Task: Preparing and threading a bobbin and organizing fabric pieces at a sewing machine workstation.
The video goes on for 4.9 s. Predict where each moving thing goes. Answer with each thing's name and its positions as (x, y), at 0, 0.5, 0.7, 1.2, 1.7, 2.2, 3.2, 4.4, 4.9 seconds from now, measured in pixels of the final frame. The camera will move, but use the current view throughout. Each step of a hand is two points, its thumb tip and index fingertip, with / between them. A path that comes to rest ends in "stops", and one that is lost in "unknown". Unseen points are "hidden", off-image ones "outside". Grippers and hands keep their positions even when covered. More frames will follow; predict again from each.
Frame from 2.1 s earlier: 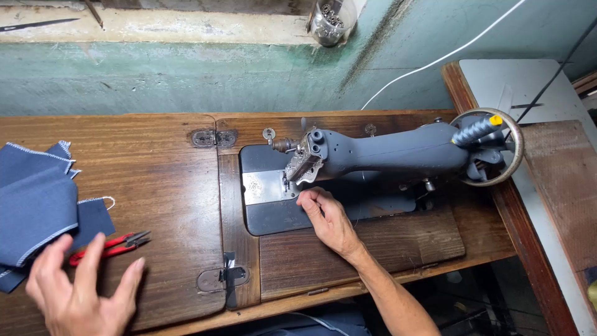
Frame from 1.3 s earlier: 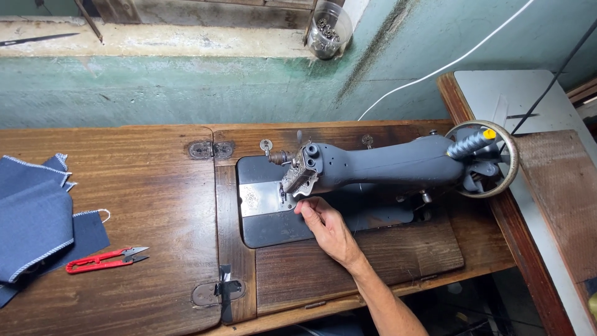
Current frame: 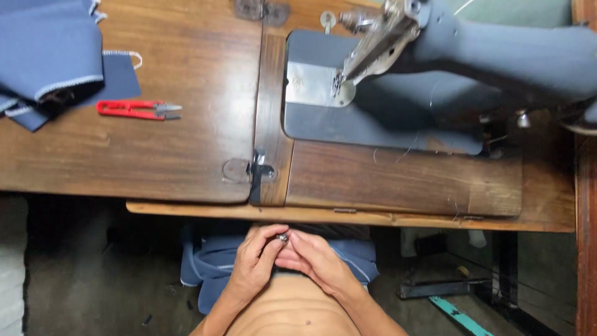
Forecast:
metal bobbin case: (283, 238) (282, 240) (290, 223) (314, 178) (306, 204) (305, 206) (287, 193) (302, 197) (309, 201)
left hand: (278, 241)/(285, 229) (279, 249)/(284, 224) (297, 229)/(306, 214) (308, 186)/(307, 171) (305, 213)/(309, 201) (308, 215)/(309, 205) (285, 197)/(289, 193) (301, 208)/(302, 191) (308, 212)/(311, 187)
right hand: (292, 236)/(276, 238) (291, 237)/(271, 236) (307, 219)/(289, 207) (348, 210)/(334, 192) (325, 215)/(318, 181) (314, 215)/(307, 189) (318, 224)/(328, 172) (310, 209)/(308, 179) (311, 214)/(309, 180)

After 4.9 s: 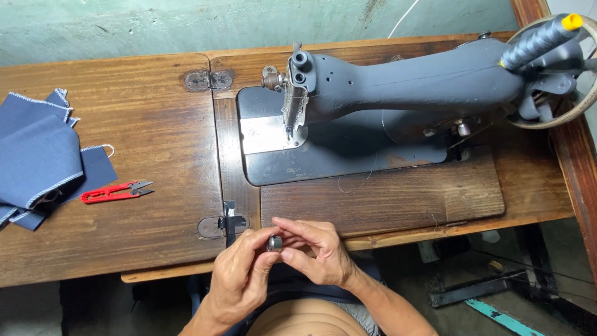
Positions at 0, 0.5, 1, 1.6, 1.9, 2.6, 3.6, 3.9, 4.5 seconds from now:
metal bobbin case: (274, 243) (273, 243) (239, 224) (255, 235) (256, 234) (257, 231) (237, 218) (245, 221) (248, 219)
left hand: (272, 255)/(273, 230) (272, 254)/(272, 233) (241, 233)/(244, 214) (253, 242)/(255, 228) (256, 243)/(257, 229) (256, 241)/(252, 228) (231, 224)/(229, 227) (239, 230)/(239, 234) (243, 229)/(241, 231)
right hand: (281, 254)/(274, 222) (281, 251)/(276, 226) (288, 229)/(280, 199) (267, 247)/(265, 202) (268, 245)/(264, 206) (267, 237)/(261, 215) (258, 248)/(263, 196) (256, 233)/(258, 205) (261, 227)/(262, 203)

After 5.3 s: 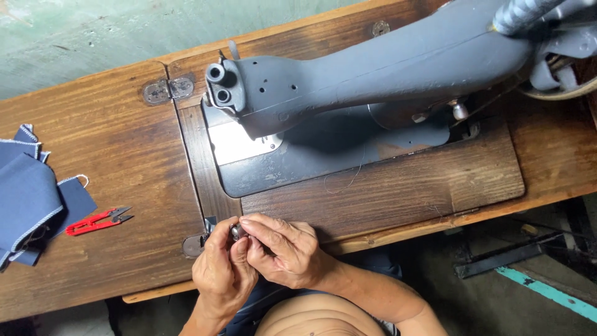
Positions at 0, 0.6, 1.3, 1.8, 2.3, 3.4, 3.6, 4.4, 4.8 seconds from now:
metal bobbin case: (237, 231) (247, 245) (246, 233) (230, 229) (246, 216) (200, 250) hidden hidden hidden
bobbin with blue-grey thread: hidden hidden (256, 235) (243, 227) (260, 215) (280, 218) (282, 231) (267, 251) (269, 254)
left hand: (242, 241)/(231, 222) (253, 254)/(241, 233) (245, 242)/(247, 222) (229, 238)/(232, 217) (237, 226)/(253, 209) (197, 258)/(208, 236) (258, 256)/(248, 224) (195, 256)/(208, 258) (194, 251)/(206, 253)
right hand: (250, 239)/(247, 221) (264, 248)/(256, 233) (258, 249)/(249, 226) (256, 228)/(250, 222) (268, 215)/(254, 205) (287, 211)/(276, 200) (286, 223)/(276, 209) (269, 255)/(259, 242) (275, 257)/(260, 246)

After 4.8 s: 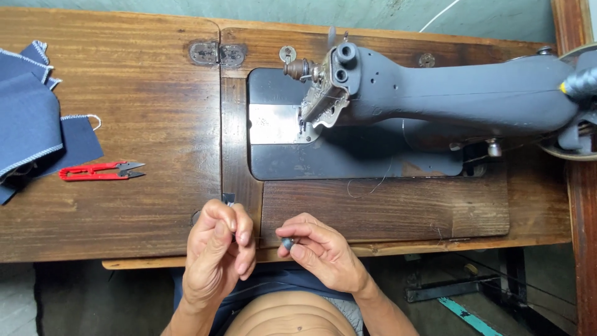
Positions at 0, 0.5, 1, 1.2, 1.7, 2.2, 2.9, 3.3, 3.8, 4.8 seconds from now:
metal bobbin case: hidden hidden hidden hidden hidden hidden hidden (174, 236) (252, 266) (277, 273)
bobbin with blue-grey thread: (287, 244) (291, 247) (293, 261) (278, 264) (299, 215) (309, 207) (333, 209) (316, 212) (284, 259) (288, 275)
left hand: (223, 224)/(232, 229) (228, 256)/(235, 263) (219, 217)/(225, 225) (224, 216)/(230, 225) (190, 262)/(198, 265) (198, 258)/(203, 265) outside/(4, 248) (192, 240)/(193, 216) (261, 275)/(244, 247) (284, 284)/(275, 234)
right hand: (293, 248)/(278, 234) (288, 255)/(285, 242) (294, 257)/(277, 263) (280, 261)/(266, 266) (305, 223)/(297, 212) (315, 208)/(299, 196) (342, 207)/(325, 202) (322, 216)/(308, 198) (289, 258)/(279, 249) (289, 281)/(275, 240)

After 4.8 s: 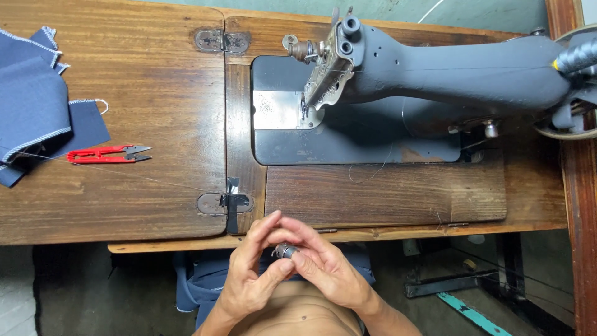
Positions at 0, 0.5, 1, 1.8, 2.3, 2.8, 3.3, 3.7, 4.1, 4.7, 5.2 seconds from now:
red thread snips: (108, 155) (108, 155) (108, 155) (108, 155) (108, 155) (108, 155) (106, 163) (52, 195) (71, 195) (96, 216) (62, 195)
metal bobbin case: (282, 250) (287, 258) (304, 229) (338, 188) (236, 90) (137, 136) (104, 154) (120, 150) (127, 146) (125, 147) (139, 134)
left hand: (289, 261)/(279, 213) (260, 219)/(266, 193) (265, 236)/(273, 221) (141, 264)/(142, 254) outside outside (96, 175)/(78, 162) (46, 218)/(52, 187) (90, 204)/(59, 184) (111, 216)/(105, 197) (78, 197)/(69, 178)
right hand: (293, 258)/(279, 220) (295, 259)/(277, 249) (313, 229)/(298, 220) (348, 189)/(335, 177) (247, 82)/(236, 74) (133, 130)/(129, 131) (89, 146)/(95, 146) (110, 140)/(111, 140) (117, 136)/(119, 135) (117, 138)/(119, 139) (128, 122)/(127, 123)

